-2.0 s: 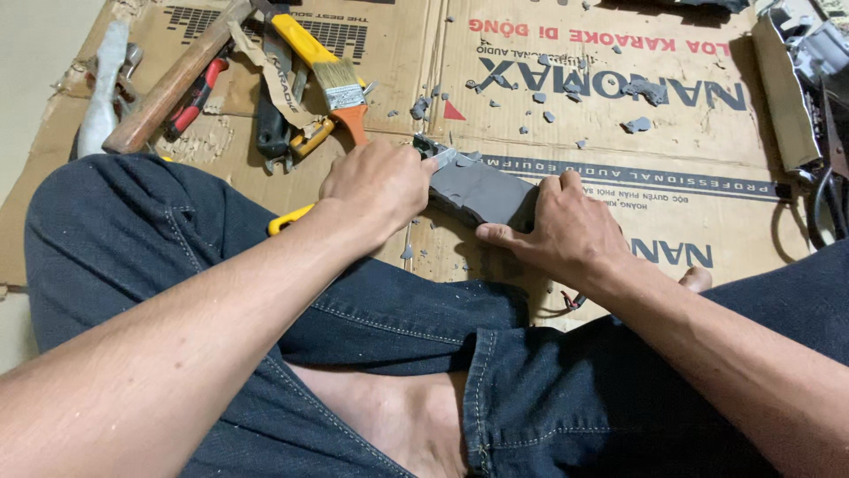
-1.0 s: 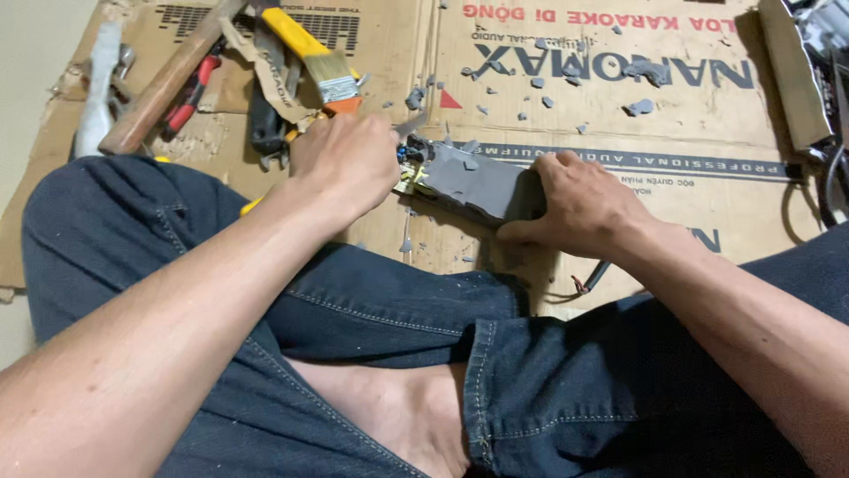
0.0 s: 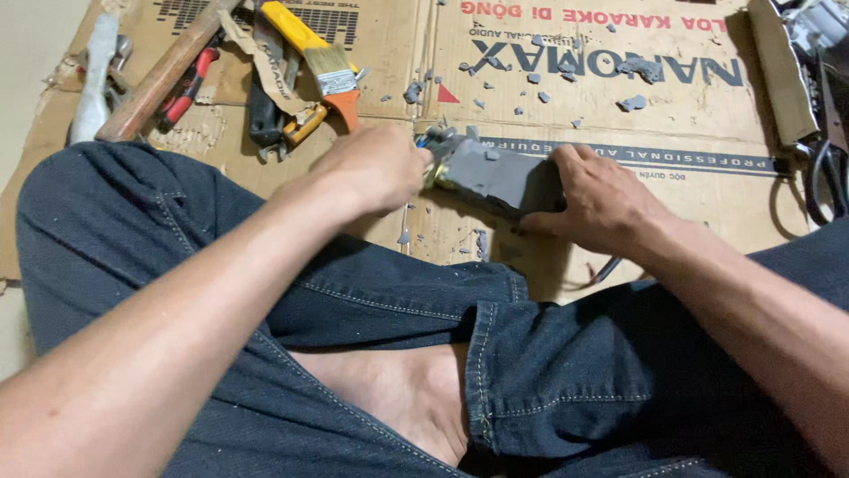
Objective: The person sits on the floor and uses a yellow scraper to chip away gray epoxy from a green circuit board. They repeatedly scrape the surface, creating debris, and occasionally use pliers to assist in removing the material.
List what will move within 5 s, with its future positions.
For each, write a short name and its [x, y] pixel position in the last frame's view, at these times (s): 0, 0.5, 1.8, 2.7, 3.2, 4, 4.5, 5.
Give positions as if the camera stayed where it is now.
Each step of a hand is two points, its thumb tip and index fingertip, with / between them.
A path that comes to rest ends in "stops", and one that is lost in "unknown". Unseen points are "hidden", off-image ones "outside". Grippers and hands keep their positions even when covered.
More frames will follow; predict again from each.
yellow-handled scraper: [365, 173] [333, 147] [331, 167] [323, 120] [324, 139] [310, 159] [321, 166] [323, 164]
gray epoxy-coated circuit board with cable: [508, 182] [502, 178] [501, 174] [497, 170] [495, 169] [498, 155] stops
left hand: [427, 174]/[409, 190] [400, 154]/[408, 160] [427, 170]/[418, 183] [422, 151]/[418, 150] [428, 164]/[411, 176] [393, 150]/[381, 164] [410, 134]/[396, 149] [410, 140]/[396, 148]
right hand: [522, 223]/[555, 167] [522, 216]/[539, 154] [501, 199]/[512, 136] [495, 195]/[510, 135] [496, 195]/[509, 136] [486, 183]/[538, 147] [486, 197]/[537, 149] [483, 197]/[536, 149]

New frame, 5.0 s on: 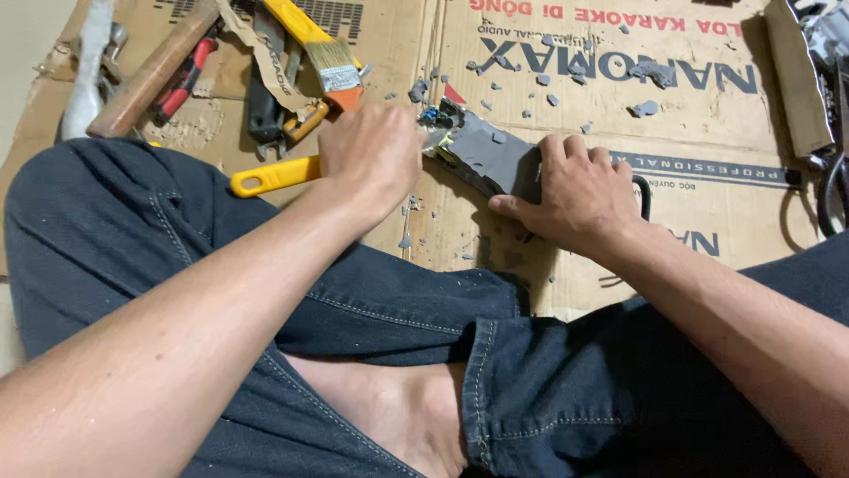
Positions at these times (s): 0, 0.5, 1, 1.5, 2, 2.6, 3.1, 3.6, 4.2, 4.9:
yellow-handled scraper: [326, 165] [342, 189] [378, 164] [355, 204] [377, 199] [345, 189] [339, 198] [335, 202] [343, 185] [385, 184]
left hand: [417, 143]/[402, 150] [440, 154]/[420, 172] [435, 166]/[434, 168] [440, 164]/[432, 186] [443, 167]/[441, 170] [428, 167]/[414, 174] [428, 165]/[411, 178] [433, 169]/[411, 179] [426, 150]/[414, 166] [443, 149]/[424, 164]
right hand: [490, 203]/[546, 155] [490, 203]/[546, 155] [492, 205]/[547, 158] [497, 209]/[545, 159] [499, 207]/[544, 154] [452, 168]/[495, 144] [454, 159]/[488, 150] [516, 106]/[516, 124] [481, 185]/[532, 149] [482, 184]/[531, 155]

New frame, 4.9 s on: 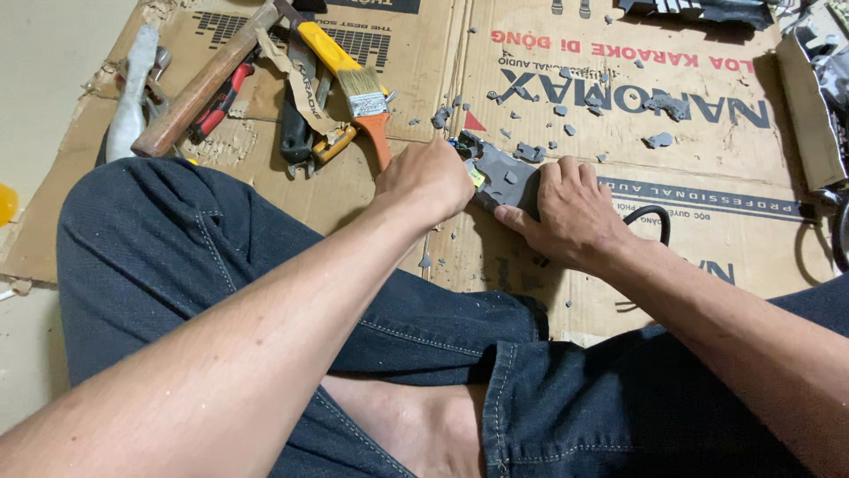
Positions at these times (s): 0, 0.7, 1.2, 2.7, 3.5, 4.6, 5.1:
yellow-handled scraper: [405, 206] hidden hidden [411, 235] [404, 219] [432, 241] [457, 248]
left hand: [462, 175]/[443, 188] [473, 198]/[450, 197] [476, 186]/[453, 193] [473, 178]/[475, 187] [452, 157]/[455, 153] [461, 174]/[462, 190] [469, 174]/[470, 191]
right hand: [498, 208]/[545, 182] [496, 209]/[545, 177] [501, 230]/[544, 178] [496, 213]/[542, 179] [512, 185]/[538, 172] [502, 207]/[550, 184] [502, 208]/[551, 188]

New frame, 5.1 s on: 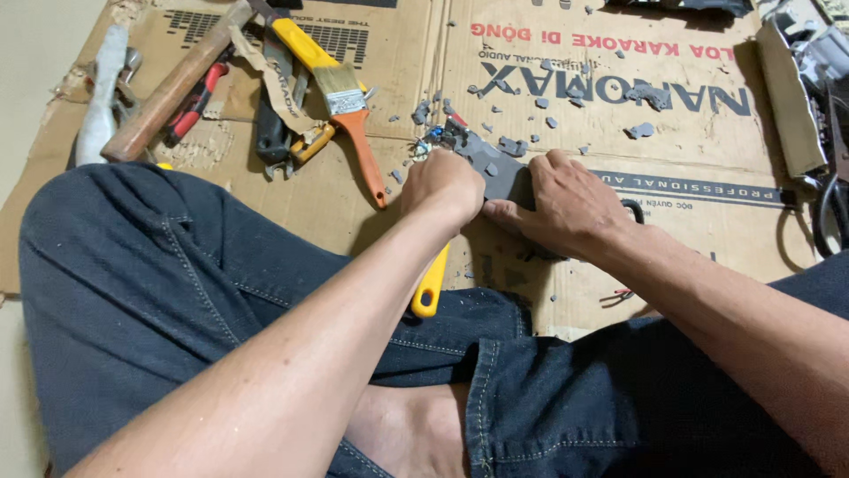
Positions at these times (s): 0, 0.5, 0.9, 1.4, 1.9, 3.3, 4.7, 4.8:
yellow-handled scraper: [442, 246] [475, 225] [443, 223] [400, 259] [392, 219] [341, 196] [346, 202] [348, 203]
gray epoxy-coated circuit board with cable: [505, 182] [507, 179] [505, 198] [496, 201] [502, 203] stops
left hand: [451, 171]/[453, 187] [475, 176]/[492, 179] [464, 154]/[461, 161] [401, 191]/[421, 201] [425, 165]/[431, 178] [420, 181]/[406, 194] [435, 172]/[411, 185] [437, 169]/[412, 186]
right hand: [485, 203]/[535, 182] [488, 204]/[535, 181] [488, 230]/[517, 180] [436, 194]/[456, 171] [485, 250]/[519, 179] [487, 254]/[524, 180] stops

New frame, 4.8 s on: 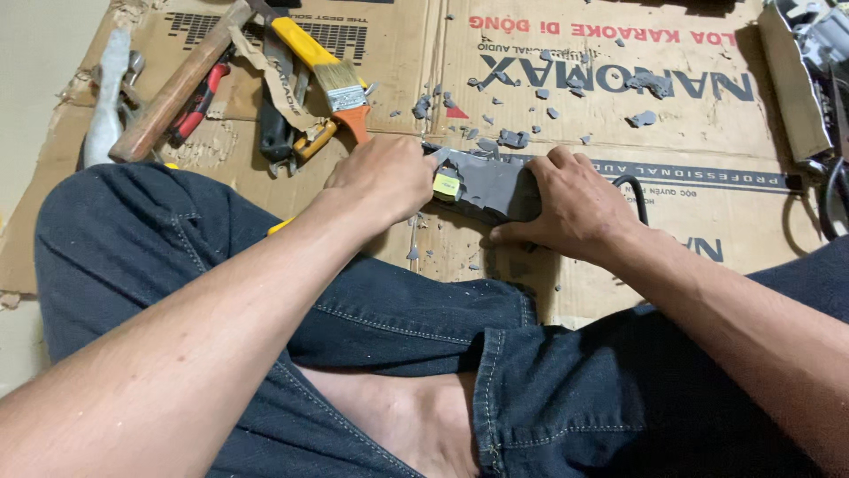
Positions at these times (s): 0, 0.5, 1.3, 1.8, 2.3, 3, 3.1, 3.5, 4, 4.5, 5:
yellow-handled scraper: [350, 197] [364, 192] [384, 218] [333, 170] [333, 174] [341, 180] [341, 178] [384, 177] [338, 188] [344, 200] [348, 204]
left hand: [438, 161]/[413, 178] [442, 170]/[421, 185] [442, 166]/[433, 199] [431, 158]/[423, 169] [426, 166]/[400, 178] [436, 166]/[406, 195] [439, 163]/[408, 194] [442, 172]/[429, 188] [424, 178]/[414, 196] [432, 180]/[419, 182] [440, 180]/[420, 189]
right hand: [489, 242]/[531, 170] [490, 239]/[529, 171] [488, 242]/[531, 172] [487, 234]/[520, 170] [489, 236]/[518, 171] [490, 237]/[519, 173] [490, 238]/[519, 172] [485, 235]/[517, 171] [492, 155]/[504, 158] [507, 232]/[531, 169] [502, 232]/[528, 171]

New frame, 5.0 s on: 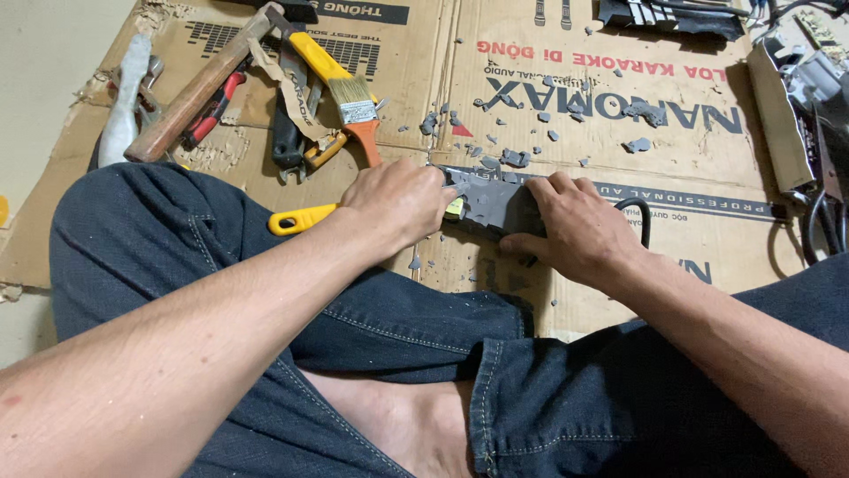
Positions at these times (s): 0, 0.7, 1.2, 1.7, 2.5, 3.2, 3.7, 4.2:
yellow-handled scraper: [356, 211] [390, 208] [392, 164] [370, 171] [357, 195] [361, 204] [360, 208] [354, 206]
left hand: [445, 192]/[426, 200] [464, 194]/[447, 214] [461, 151]/[442, 146] [444, 142]/[430, 147] [434, 164]/[421, 175] [431, 185]/[422, 190] [440, 181]/[421, 196] [441, 186]/[420, 196]
right hand: [502, 245]/[529, 187] [505, 242]/[531, 187] [460, 180]/[476, 171] [465, 183]/[482, 178] [461, 174]/[481, 175] [484, 236]/[522, 187] stops

